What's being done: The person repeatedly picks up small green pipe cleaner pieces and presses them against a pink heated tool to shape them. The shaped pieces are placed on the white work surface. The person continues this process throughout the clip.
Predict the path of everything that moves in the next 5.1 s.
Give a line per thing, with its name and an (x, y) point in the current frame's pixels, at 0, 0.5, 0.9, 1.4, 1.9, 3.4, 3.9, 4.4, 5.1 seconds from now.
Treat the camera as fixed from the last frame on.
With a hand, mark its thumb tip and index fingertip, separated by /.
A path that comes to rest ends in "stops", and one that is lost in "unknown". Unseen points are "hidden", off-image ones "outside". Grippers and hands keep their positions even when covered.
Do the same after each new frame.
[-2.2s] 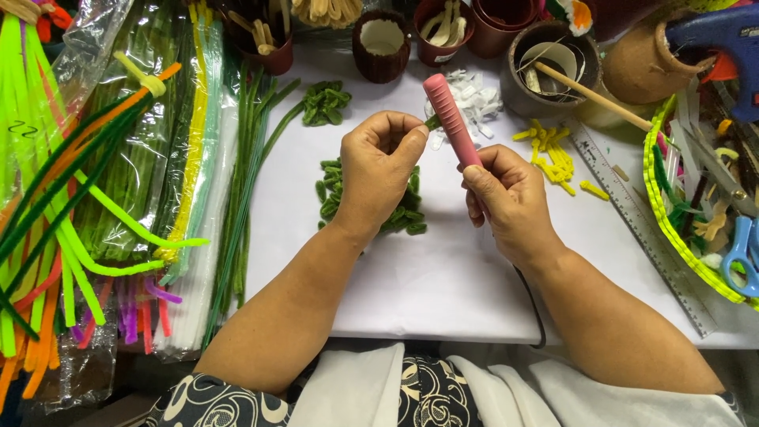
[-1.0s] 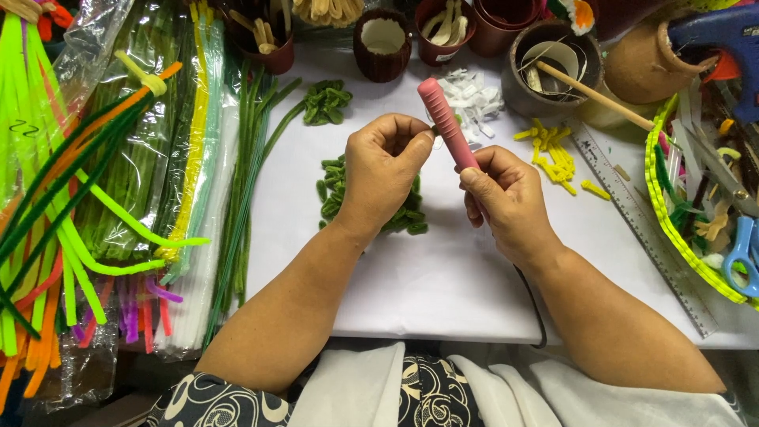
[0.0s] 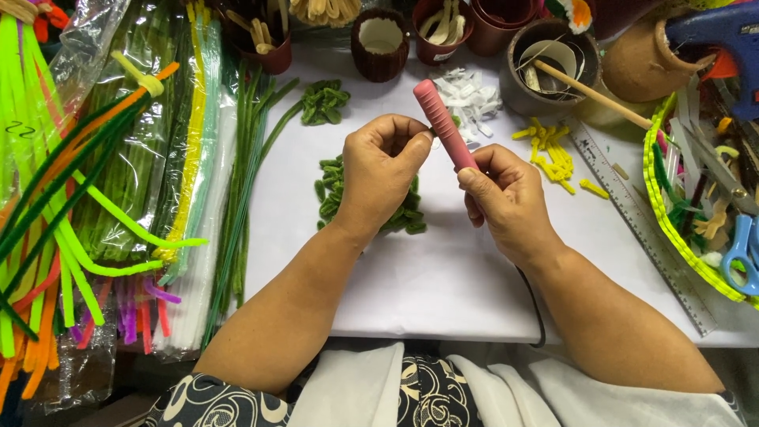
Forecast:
pink mini hair straightener: (452, 139) (452, 139) (465, 133) (467, 132) (469, 126) (455, 139) (443, 149) (452, 143) (459, 136)
small green pipe cleaner piece: (454, 121) (454, 121) (439, 123) (419, 103) (304, 91) hidden hidden hidden hidden
small green pipe cleaner piece: hidden hidden hidden hidden hidden (388, 111) (418, 135) (423, 130) (431, 122)
left hand: (429, 138)/(430, 139) (427, 138)/(429, 139) (425, 136)/(429, 136) (406, 118)/(411, 116) (284, 100)/(293, 100) (380, 118)/(382, 107) (409, 139)/(399, 116) (406, 122)/(409, 124) (384, 114)/(390, 131)
right hand: (462, 171)/(461, 173) (462, 170)/(458, 173) (474, 163)/(467, 166) (474, 160)/(466, 163) (477, 157)/(472, 164) (462, 170)/(461, 172) (452, 176)/(454, 180) (461, 170)/(455, 175) (465, 165)/(461, 172)

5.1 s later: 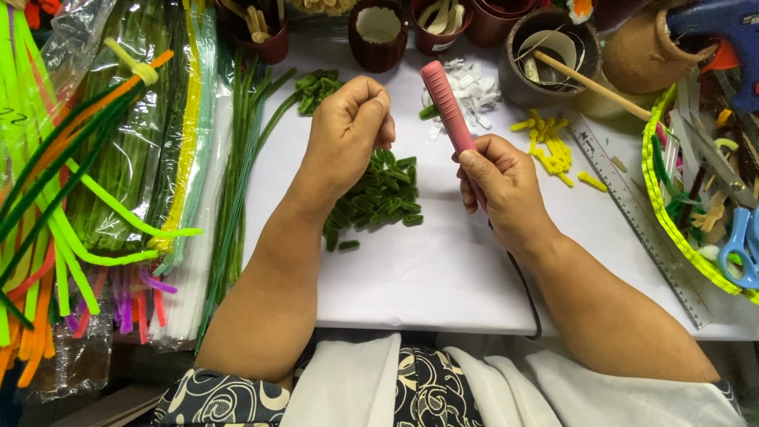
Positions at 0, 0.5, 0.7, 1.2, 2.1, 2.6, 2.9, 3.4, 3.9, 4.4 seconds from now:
left hand: (380, 102)/(387, 120) (354, 89)/(365, 116) (351, 103)/(370, 110) (354, 103)/(375, 115) (361, 104)/(383, 112) (390, 97)/(371, 117) (387, 88)/(394, 116) (412, 120)/(415, 117) (412, 121)/(414, 124) (412, 124)/(415, 128)

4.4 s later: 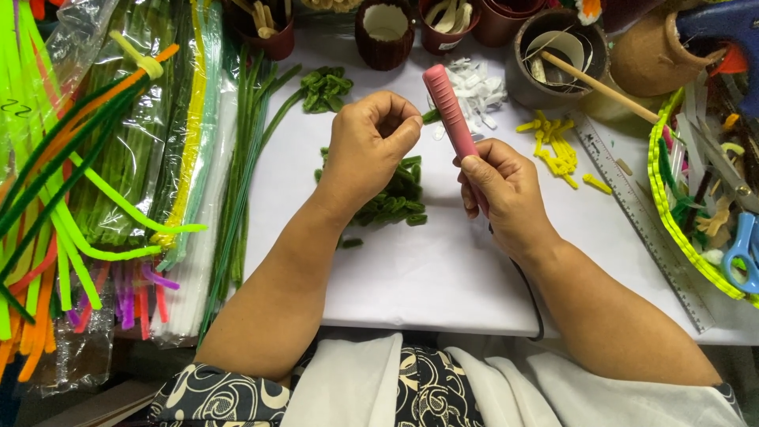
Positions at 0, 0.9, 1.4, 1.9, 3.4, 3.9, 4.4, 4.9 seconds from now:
small green pipe cleaner piece: (431, 116) (421, 113) (426, 111) (429, 106) stops
left hand: (419, 122)/(422, 127) (413, 115)/(417, 120) (399, 103)/(405, 110) (389, 110)/(379, 127) (499, 174)/(481, 149) (498, 172)/(479, 148) stops

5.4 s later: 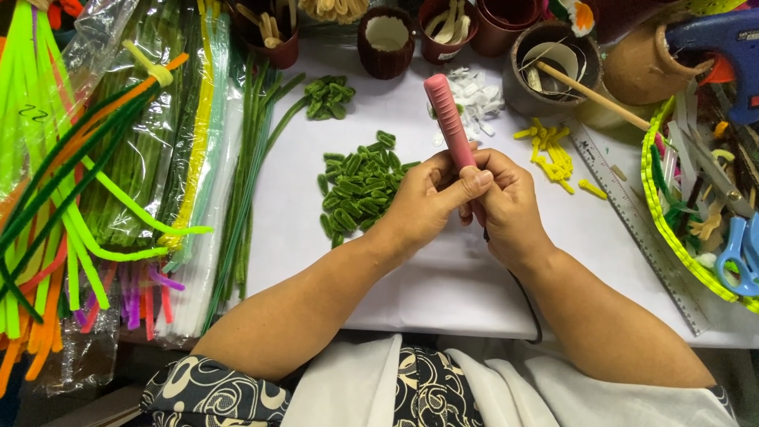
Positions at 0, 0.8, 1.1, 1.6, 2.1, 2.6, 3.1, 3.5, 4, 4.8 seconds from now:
pink mini hair straightener: (457, 139) (456, 139) (452, 138) (448, 96) (361, 101) (357, 96) (356, 95) (352, 90) (390, 72) (492, 52)
small green pipe cleaner piece: (432, 111) (430, 112) (429, 112) (379, 95) (334, 79) (332, 77) (332, 74) hidden hidden hidden
left hand: (496, 167)/(475, 145) (496, 163)/(472, 142) (494, 162)/(471, 141) (500, 226)/(458, 195) (515, 315)/(521, 313) (521, 309)/(526, 306) (521, 306)/(525, 302) (516, 297)/(523, 294) (491, 227)/(465, 234) (386, 253)/(371, 133)
right hand: (462, 165)/(451, 170) (462, 164)/(451, 172) (461, 163)/(450, 171) (458, 116)/(457, 122) (369, 119)/(386, 109) (365, 116)/(382, 109) (362, 114)/(378, 105) (359, 113)/(377, 104) (404, 101)/(423, 87) (488, 58)/(526, 94)

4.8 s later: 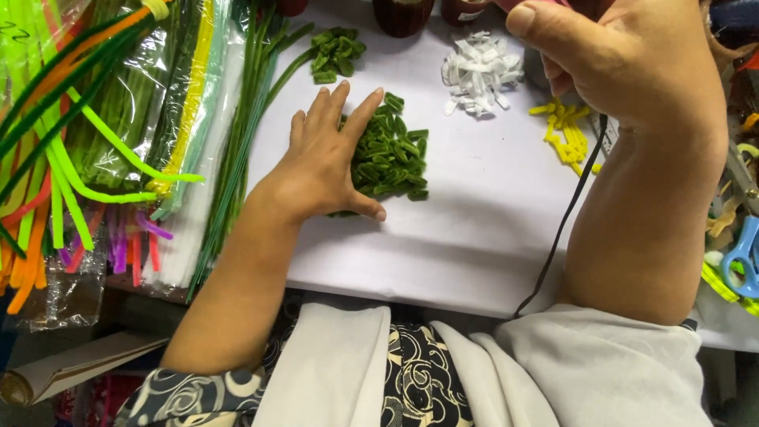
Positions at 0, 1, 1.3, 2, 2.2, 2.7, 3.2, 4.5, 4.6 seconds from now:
pink mini hair straightener: (522, 4) outside outside outside outside (442, 34) (453, 64) (442, 93) (443, 93)
small green pipe cleaner piece: hidden hidden hidden (377, 29) (365, 15) (383, 23) (412, 46) (438, 69) (438, 69)
left hand: (384, 223)/(379, 92) (391, 134)/(426, 112) (398, 141)/(419, 111) (371, 34)/(367, 20) (362, 28)/(351, 5) (377, 40)/(347, 5) (399, 58)/(363, 7) (417, 89)/(384, 26) (417, 90)/(385, 27)
right hand: (516, 10)/(553, 56) outside/(568, 60) outside outside (459, 26)/(445, 35) (459, 56)/(448, 68) (463, 89)/(447, 99) (454, 119)/(444, 116) (454, 117)/(444, 115)

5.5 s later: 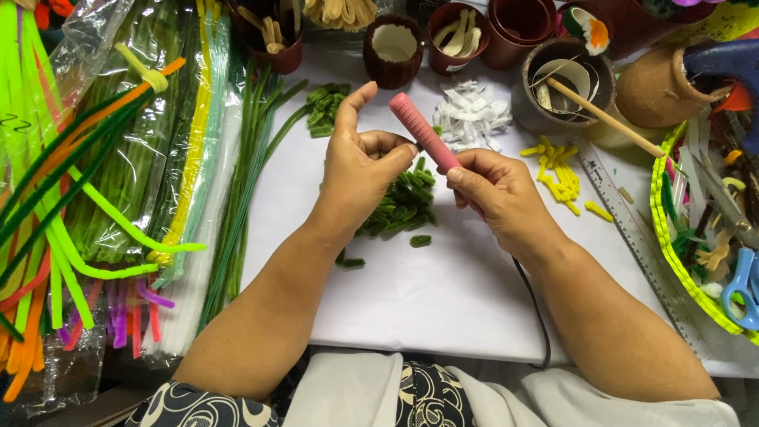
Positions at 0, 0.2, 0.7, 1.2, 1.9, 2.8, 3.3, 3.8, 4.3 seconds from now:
small green pipe cleaner piece: (435, 130) (435, 130) (435, 132) (439, 130) (436, 133) (450, 123) (448, 125) (446, 127) (443, 129)
left hand: (411, 151)/(372, 89) (415, 154)/(376, 90) (410, 152)/(372, 90) (406, 149)/(371, 93) (357, 106)/(349, 82) (427, 147)/(427, 146) (426, 146)/(427, 150) (424, 148)/(425, 152) (421, 151)/(424, 155)

